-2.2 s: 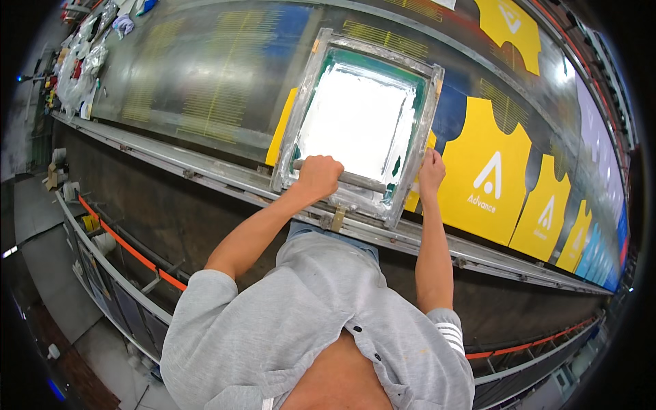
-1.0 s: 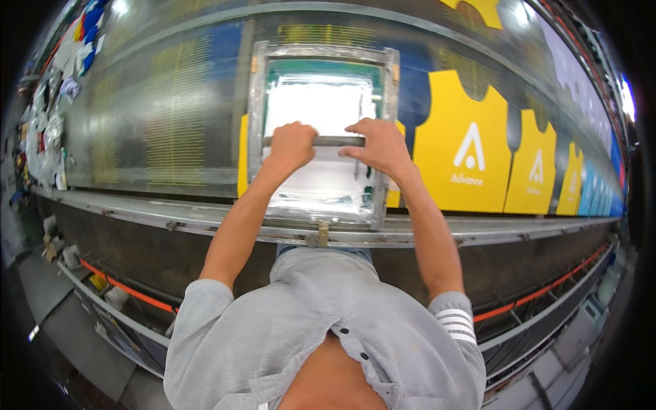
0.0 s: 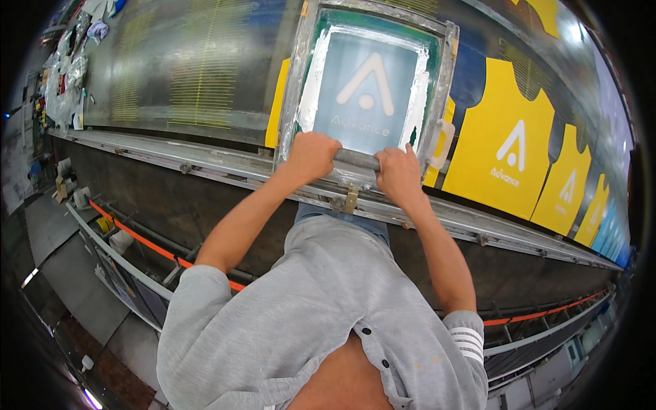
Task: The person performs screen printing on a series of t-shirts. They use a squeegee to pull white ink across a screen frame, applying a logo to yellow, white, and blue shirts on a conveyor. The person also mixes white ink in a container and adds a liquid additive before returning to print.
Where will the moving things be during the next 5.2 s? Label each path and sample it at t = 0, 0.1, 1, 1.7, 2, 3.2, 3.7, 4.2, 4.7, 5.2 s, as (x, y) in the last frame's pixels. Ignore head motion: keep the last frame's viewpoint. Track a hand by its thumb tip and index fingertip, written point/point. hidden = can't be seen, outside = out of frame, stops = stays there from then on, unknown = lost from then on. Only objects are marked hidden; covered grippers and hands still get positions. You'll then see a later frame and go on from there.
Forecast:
metal screen printing frame: (367, 97) (367, 97) (367, 97) (370, 102) (375, 105) (249, 76) (103, 136) (122, 146) (119, 137) (91, 142)
ink-covered squeegee: (353, 159) (357, 133) (354, 163) (376, 63) (376, 60) (134, 244) (113, 256) (116, 272) (77, 244) (63, 223)
left hand: (327, 158)/(338, 151) (330, 129)/(341, 123) (329, 157)/(338, 150) (360, 65)/(365, 61) (363, 61)/(369, 59) (139, 257)/(133, 236) (118, 266)/(114, 257) (117, 275)/(117, 273) (78, 245)/(77, 245) (64, 224)/(63, 223)
right hand: (384, 169)/(380, 161) (391, 146)/(387, 137) (376, 174)/(380, 166) (443, 132)/(443, 133) (447, 132)/(447, 135) (295, 187)/(298, 157) (99, 159)/(100, 153) (100, 154)/(101, 149) (108, 146)/(109, 140) (83, 150)/(81, 144)

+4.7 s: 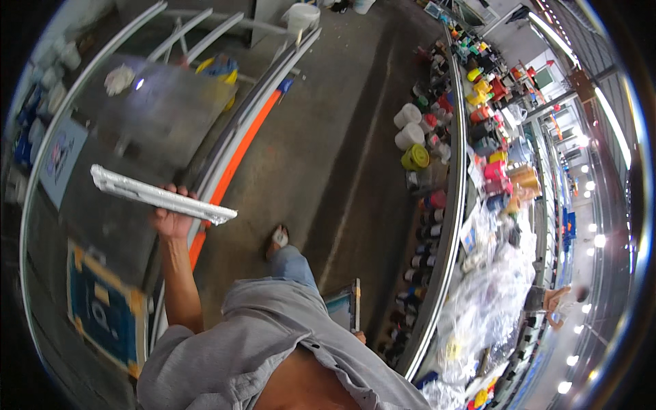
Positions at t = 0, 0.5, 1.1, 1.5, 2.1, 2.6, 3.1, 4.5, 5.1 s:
metal screen printing frame: (344, 307) (374, 177) (390, 104) (397, 75) (407, 41) (413, 35) (426, 35) (474, 56) (486, 63)
ink-covered squeegee: (162, 196) (281, 24) outside outside outside outside outside (469, 20) (502, 49)
left hand: (160, 217)/(160, 189) (276, 29)/(283, 21) outside outside outside outside outside (471, 21)/(470, 20) (501, 48)/(501, 50)
right hand: (349, 331)/(355, 331) (381, 201)/(391, 197) (401, 104)/(402, 110) (408, 74)/(410, 79) (413, 43)/(418, 43) (415, 35)/(419, 38) (425, 33)/(430, 38) (475, 55)/(477, 58) (485, 58)/(486, 62)

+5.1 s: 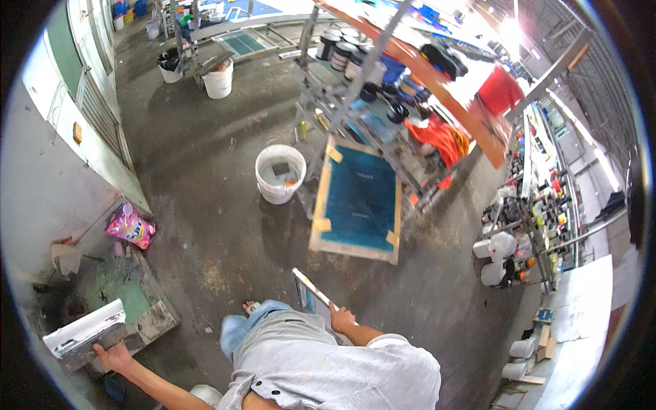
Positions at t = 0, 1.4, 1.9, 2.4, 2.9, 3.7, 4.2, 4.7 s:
metal screen printing frame: (316, 299) (149, 53) (141, 25) (134, 28) (140, 24) (147, 20) stops
ink-covered squeegee: (87, 333) (102, 77) (103, 47) (98, 49) (110, 33) (132, 33) (133, 42) (139, 17)
left hand: (90, 344)/(88, 328) (102, 74)/(99, 77) (104, 43)/(103, 45) (99, 44)/(99, 48) (111, 29)/(112, 32) (131, 31)/(132, 34) (132, 38)/(132, 43) (165, 3)/(166, 3)
right hand: (335, 316)/(332, 302) (167, 58)/(168, 50) (153, 27)/(157, 22) (145, 26)/(149, 25) (151, 23)/(153, 23) (156, 21)/(160, 22) (157, 8)/(157, 11) outside

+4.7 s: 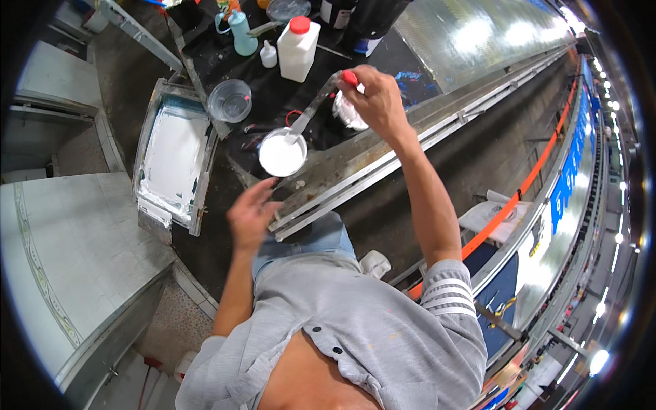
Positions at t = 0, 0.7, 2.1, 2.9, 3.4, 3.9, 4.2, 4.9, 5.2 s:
black tub of white ink: (350, 111) (375, 120) (374, 113) stops
red-handled spatula: (350, 82) (412, 72) (399, 77) stops
orange-labelled plastic bottle: (227, 2) (227, 2) (227, 2) outside (449, 147) (434, 107) (434, 106) (427, 109) (439, 115)
left hand: (272, 202)/(262, 179) (376, 149)/(353, 112) (386, 138)/(351, 109) (376, 137)/(346, 107) (381, 133)/(349, 104) (382, 132)/(349, 103) (380, 133)/(349, 104) stops
right hand: (342, 87)/(347, 75) (388, 63)/(392, 75) (253, 10)/outside outside (430, 139)/(433, 144) (431, 126)/(418, 88) (434, 124)/(415, 84) (435, 126)/(424, 94) (442, 132)/(431, 99)

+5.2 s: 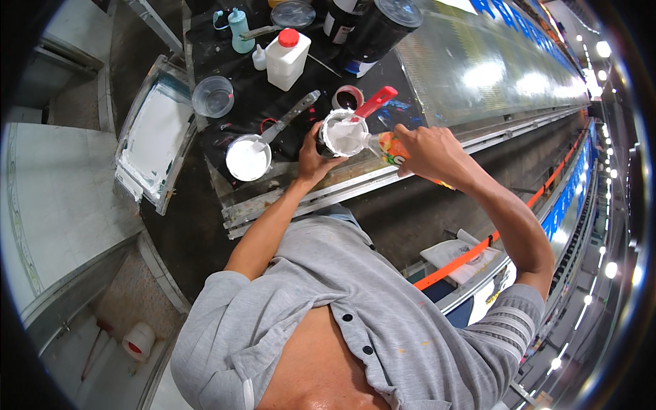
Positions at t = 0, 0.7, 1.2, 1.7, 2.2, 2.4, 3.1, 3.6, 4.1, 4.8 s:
black tub of white ink: (342, 134) (333, 151) (323, 141) (339, 136) (340, 136) (341, 139) (332, 138) (333, 133) (340, 136) (340, 137)
red-handled spatula: (373, 104) (373, 104) (373, 104) (374, 129) (363, 139) (359, 120) (362, 107) (367, 108) (372, 124) (365, 115)
orange-labelled plastic bottle: (406, 156) (354, 73) (324, 68) stops
left hand: (346, 158)/(322, 122) (334, 172)/(316, 134) (329, 167)/(320, 134) (348, 160)/(332, 124) (345, 163)/(330, 124) (344, 162)/(329, 123) (341, 161)/(328, 123) (343, 155)/(328, 120) (346, 161)/(329, 120) (345, 162)/(329, 121)
right hand: (406, 173)/(405, 138) (342, 86)/(349, 69) (361, 84)/(361, 77) (357, 111)/(356, 123) (340, 144)/(357, 146) (331, 123)/(348, 129) (341, 89)/(346, 106) (352, 88)/(351, 105) (356, 100)/(360, 123) (343, 101)/(353, 121)

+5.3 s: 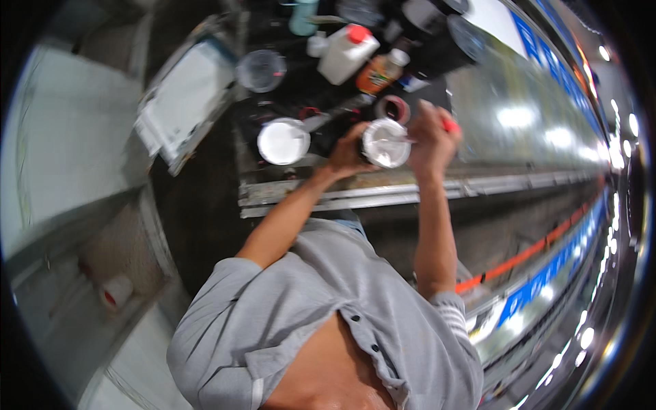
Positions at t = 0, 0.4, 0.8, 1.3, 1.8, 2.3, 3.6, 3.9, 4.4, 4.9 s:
red-handled spatula: (436, 129) (426, 138) (420, 132) (421, 146) (438, 132) (442, 130) (418, 137) (422, 129) (409, 140) (439, 116)
right hand: (424, 104)/(427, 124) (418, 114)/(417, 132) (403, 108)/(405, 124) (411, 122)/(412, 142) (428, 107)/(426, 126) (434, 103)/(432, 122) (403, 121)/(407, 137) (399, 121)/(408, 138) (394, 130)/(404, 144) (423, 94)/(422, 115)

